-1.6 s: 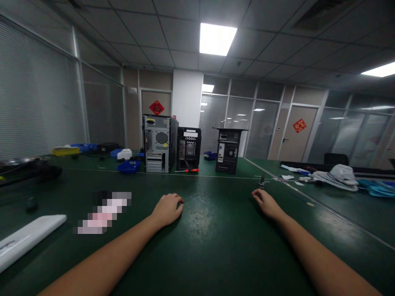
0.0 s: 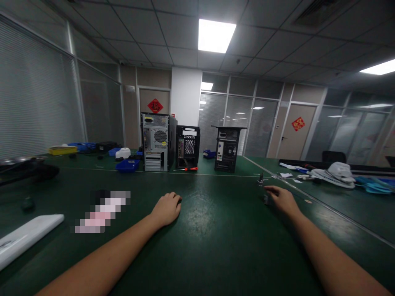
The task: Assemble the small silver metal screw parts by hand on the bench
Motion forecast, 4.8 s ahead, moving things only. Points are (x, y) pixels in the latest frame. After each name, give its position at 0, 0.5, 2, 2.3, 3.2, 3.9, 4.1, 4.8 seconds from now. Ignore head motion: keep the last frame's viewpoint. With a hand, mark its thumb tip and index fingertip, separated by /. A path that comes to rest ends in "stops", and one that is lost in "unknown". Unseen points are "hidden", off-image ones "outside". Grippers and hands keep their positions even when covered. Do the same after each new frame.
small silver metal cylindrical part: (267, 199) (265, 199) (256, 196) (223, 204) (209, 215) (219, 204) (232, 202) (264, 195)
left hand: (182, 204)/(183, 200) (181, 204)/(183, 201) (183, 204)/(184, 200) (200, 211)/(199, 211) (208, 222)/(205, 226) (204, 217)/(204, 220) (192, 209)/(192, 210) (184, 206)/(185, 203)
right hand: (269, 192)/(264, 188) (268, 193)/(264, 191) (253, 200)/(252, 189) (222, 211)/(217, 196) (212, 226)/(204, 215) (218, 209)/(213, 203) (237, 198)/(234, 194) (264, 186)/(262, 184)

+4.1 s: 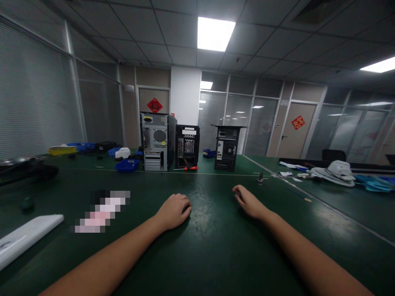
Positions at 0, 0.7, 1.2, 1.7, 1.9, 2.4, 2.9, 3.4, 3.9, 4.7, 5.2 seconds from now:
small silver metal cylindrical part: (232, 201) (264, 194) (264, 197) (264, 196) (264, 196) (263, 197) (263, 197) (262, 197) (262, 197) (262, 194) (245, 197)
left hand: (192, 209)/(192, 210) (184, 206)/(185, 202) stops
right hand: (237, 197)/(234, 193) (264, 185)/(262, 183) (267, 189)/(266, 187) (266, 192)/(264, 190) (265, 192)/(264, 190) (267, 189)/(266, 185) (267, 189)/(264, 185) (266, 192)/(261, 187) (265, 190)/(263, 186) (260, 196)/(260, 188) (246, 201)/(241, 186)

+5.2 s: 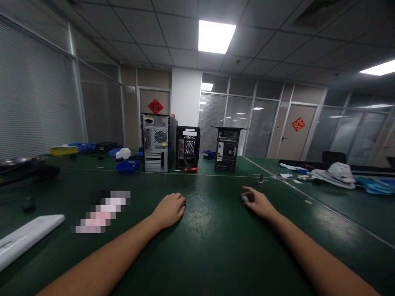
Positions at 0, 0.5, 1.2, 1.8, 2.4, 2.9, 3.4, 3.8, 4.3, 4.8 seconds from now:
small silver metal cylindrical part: (245, 198) (209, 216) (214, 215) (223, 204) (267, 198) (272, 201) (272, 200) (272, 201) (272, 199) (243, 197)
left hand: (185, 207)/(187, 205) (204, 219)/(205, 216) (206, 220)/(204, 222) (205, 220)/(201, 221) (182, 205)/(182, 202) (183, 206)/(182, 202) (183, 205)/(183, 202) (183, 205)/(183, 202) (183, 205)/(183, 202) (190, 206)/(191, 204)
right hand: (246, 203)/(242, 188) (214, 224)/(202, 206) (215, 222)/(205, 209) (222, 207)/(216, 199) (267, 192)/(266, 188) (276, 189)/(275, 186) (274, 196)/(272, 193) (273, 195)/(272, 195) (268, 201)/(269, 196) (243, 201)/(238, 190)

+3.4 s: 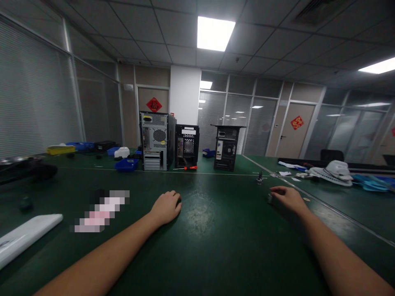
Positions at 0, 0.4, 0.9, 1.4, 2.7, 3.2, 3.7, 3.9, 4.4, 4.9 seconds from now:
small silver metal cylindrical part: (270, 198) (271, 198) (271, 196) (242, 195) (207, 216) (220, 203) (255, 193) (258, 195) stops
left hand: (182, 203)/(182, 201) (182, 203)/(182, 201) (182, 204)/(182, 201) (190, 204)/(190, 202) (206, 219)/(206, 224) (203, 213)/(202, 216) (183, 202)/(182, 200) stops
right hand: (273, 193)/(271, 191) (272, 193)/(271, 193) (267, 199)/(268, 194) (242, 199)/(237, 188) (206, 226)/(196, 205) (217, 206)/(211, 197) (253, 193)/(252, 189) (255, 188)/(254, 185) (264, 187)/(266, 181) (262, 191)/(262, 184)

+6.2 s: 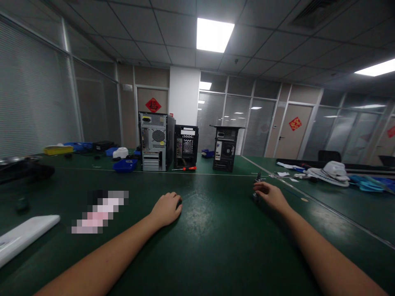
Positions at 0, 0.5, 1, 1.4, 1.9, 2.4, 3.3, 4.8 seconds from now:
small silver metal cylindrical part: (256, 196) (256, 196) (257, 195) (258, 194) (234, 196) (208, 215) (208, 214) (264, 196)
left hand: (182, 205)/(182, 202) (182, 205)/(182, 202) (183, 206)/(183, 202) (183, 205)/(183, 202) (188, 207)/(188, 204) (203, 216)/(204, 216) (206, 221)/(204, 221) (183, 205)/(185, 204)
right hand: (257, 192)/(254, 186) (257, 194)/(254, 187) (257, 194)/(255, 189) (256, 199)/(255, 189) (234, 202)/(230, 190) (210, 223)/(204, 213) (208, 226)/(202, 210) (263, 192)/(260, 189)

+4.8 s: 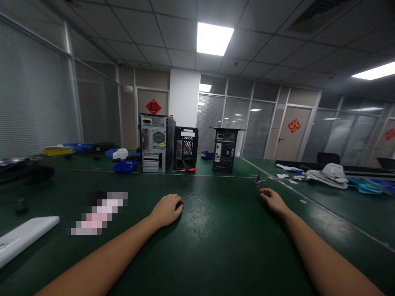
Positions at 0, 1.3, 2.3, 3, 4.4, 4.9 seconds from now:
small silver metal cylindrical part: (264, 197) (268, 200) (268, 199) (238, 197) (208, 216) (220, 203)
left hand: (183, 206)/(184, 206) (183, 206)/(185, 206) (183, 206)/(185, 206) (188, 209)/(189, 207) (205, 220)/(204, 226) (198, 214)/(200, 215)
right hand: (262, 194)/(259, 191) (269, 197)/(267, 194) (267, 195)/(267, 192) (240, 202)/(234, 191) (205, 227)/(201, 215) (217, 205)/(213, 201)

